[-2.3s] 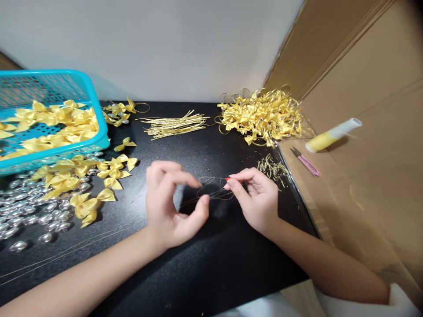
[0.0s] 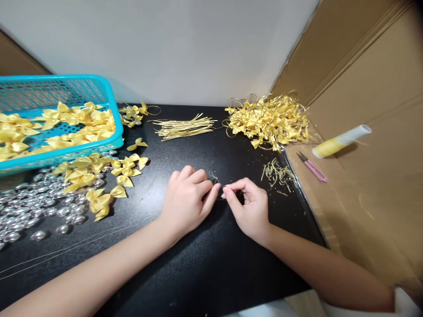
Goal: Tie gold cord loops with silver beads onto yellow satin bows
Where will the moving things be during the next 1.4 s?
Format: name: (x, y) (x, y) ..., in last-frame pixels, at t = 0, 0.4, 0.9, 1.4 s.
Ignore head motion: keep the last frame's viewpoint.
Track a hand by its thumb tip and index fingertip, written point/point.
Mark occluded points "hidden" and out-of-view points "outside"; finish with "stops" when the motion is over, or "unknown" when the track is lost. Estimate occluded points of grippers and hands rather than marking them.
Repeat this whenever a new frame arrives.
thin gold cord: (217, 185) (217, 186) (214, 180) (212, 177)
left hand: (218, 185)/(205, 199) (215, 183)/(205, 198) (209, 177)/(200, 194) (196, 167)/(191, 183)
right hand: (226, 190)/(226, 194) (225, 188)/(226, 191) (227, 186)/(227, 191) (234, 186)/(234, 189)

